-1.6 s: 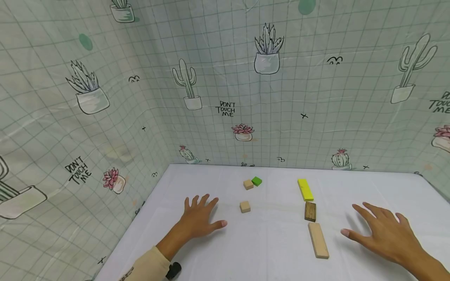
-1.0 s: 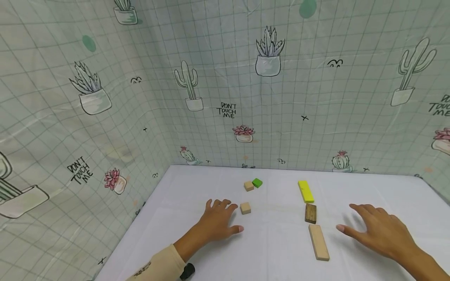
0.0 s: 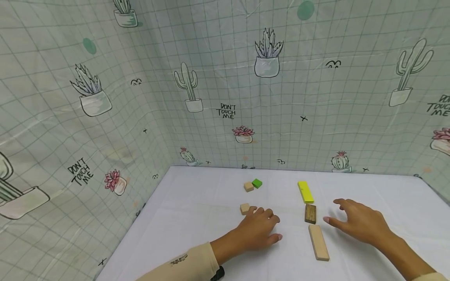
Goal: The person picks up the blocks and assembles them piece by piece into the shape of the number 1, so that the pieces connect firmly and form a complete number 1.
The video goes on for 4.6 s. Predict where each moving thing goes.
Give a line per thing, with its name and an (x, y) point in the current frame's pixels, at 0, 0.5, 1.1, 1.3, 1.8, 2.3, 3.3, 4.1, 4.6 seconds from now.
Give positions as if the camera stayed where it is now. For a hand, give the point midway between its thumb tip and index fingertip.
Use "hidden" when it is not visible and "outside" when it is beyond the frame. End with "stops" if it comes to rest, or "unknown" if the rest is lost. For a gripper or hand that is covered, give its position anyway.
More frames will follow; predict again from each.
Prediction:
long light wooden block: (319, 242) (319, 242) (319, 242) (319, 242) (322, 242) (317, 236) (306, 240) (294, 244) (287, 244)
left hand: (281, 228) (301, 239) (319, 252) (322, 248) (322, 246) (316, 250) (295, 246) (283, 242) (275, 243)
right hand: (329, 210) (322, 210) (318, 210) (316, 210) (315, 211) (314, 212) stops

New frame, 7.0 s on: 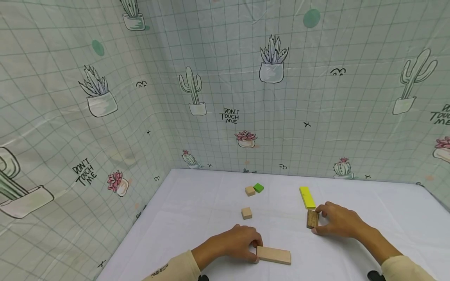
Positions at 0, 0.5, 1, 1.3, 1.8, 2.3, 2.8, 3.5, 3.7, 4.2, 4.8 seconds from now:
dark brown wooden block: (312, 219) (312, 219) (310, 221) (308, 222) (301, 225) (294, 227) (288, 230) (281, 231) (279, 232) (276, 233) (274, 234)
right hand: (314, 220) (314, 220) (312, 222) (310, 223) (302, 226) (295, 229) (290, 232) (283, 232) (281, 233) (277, 234) (275, 235)

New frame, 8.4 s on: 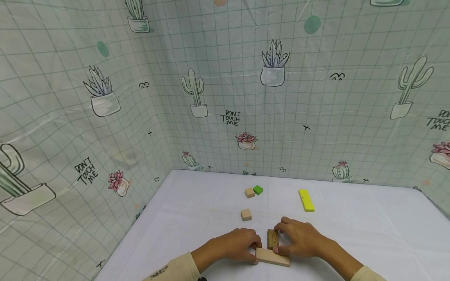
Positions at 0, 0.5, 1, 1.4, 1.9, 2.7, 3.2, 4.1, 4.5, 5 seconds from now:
right hand: (274, 239) (274, 239) (273, 239) (273, 239) (274, 238) (274, 238) (283, 230) (306, 208) (310, 206) (307, 208)

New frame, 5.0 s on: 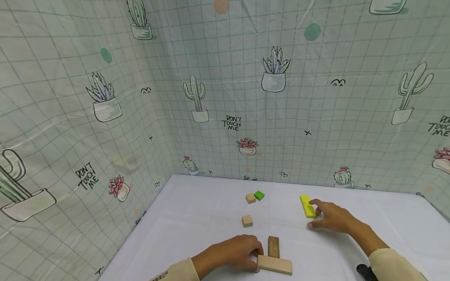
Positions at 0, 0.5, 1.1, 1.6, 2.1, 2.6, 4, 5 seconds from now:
long yellow block: (308, 206) (307, 206) (306, 206) (306, 205) (306, 205) (306, 206) (305, 210) (299, 212)
right hand: (309, 214) (307, 211) (307, 207) (307, 206) (307, 206) (308, 206) (305, 210) (299, 211)

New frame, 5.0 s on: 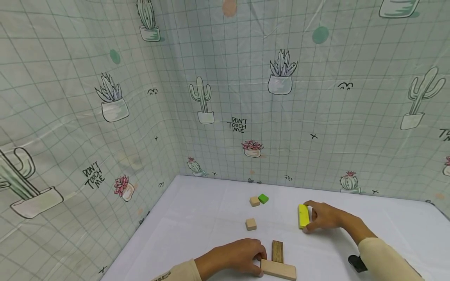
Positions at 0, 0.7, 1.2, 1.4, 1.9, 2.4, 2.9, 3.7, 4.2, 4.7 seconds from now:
long yellow block: (304, 216) (295, 217) (291, 219) (290, 219) (285, 221) (283, 223) (281, 225) (278, 227) stops
right hand: (304, 216) (296, 217) (293, 219) (291, 220) (286, 221) (283, 223) (281, 225) (279, 227) stops

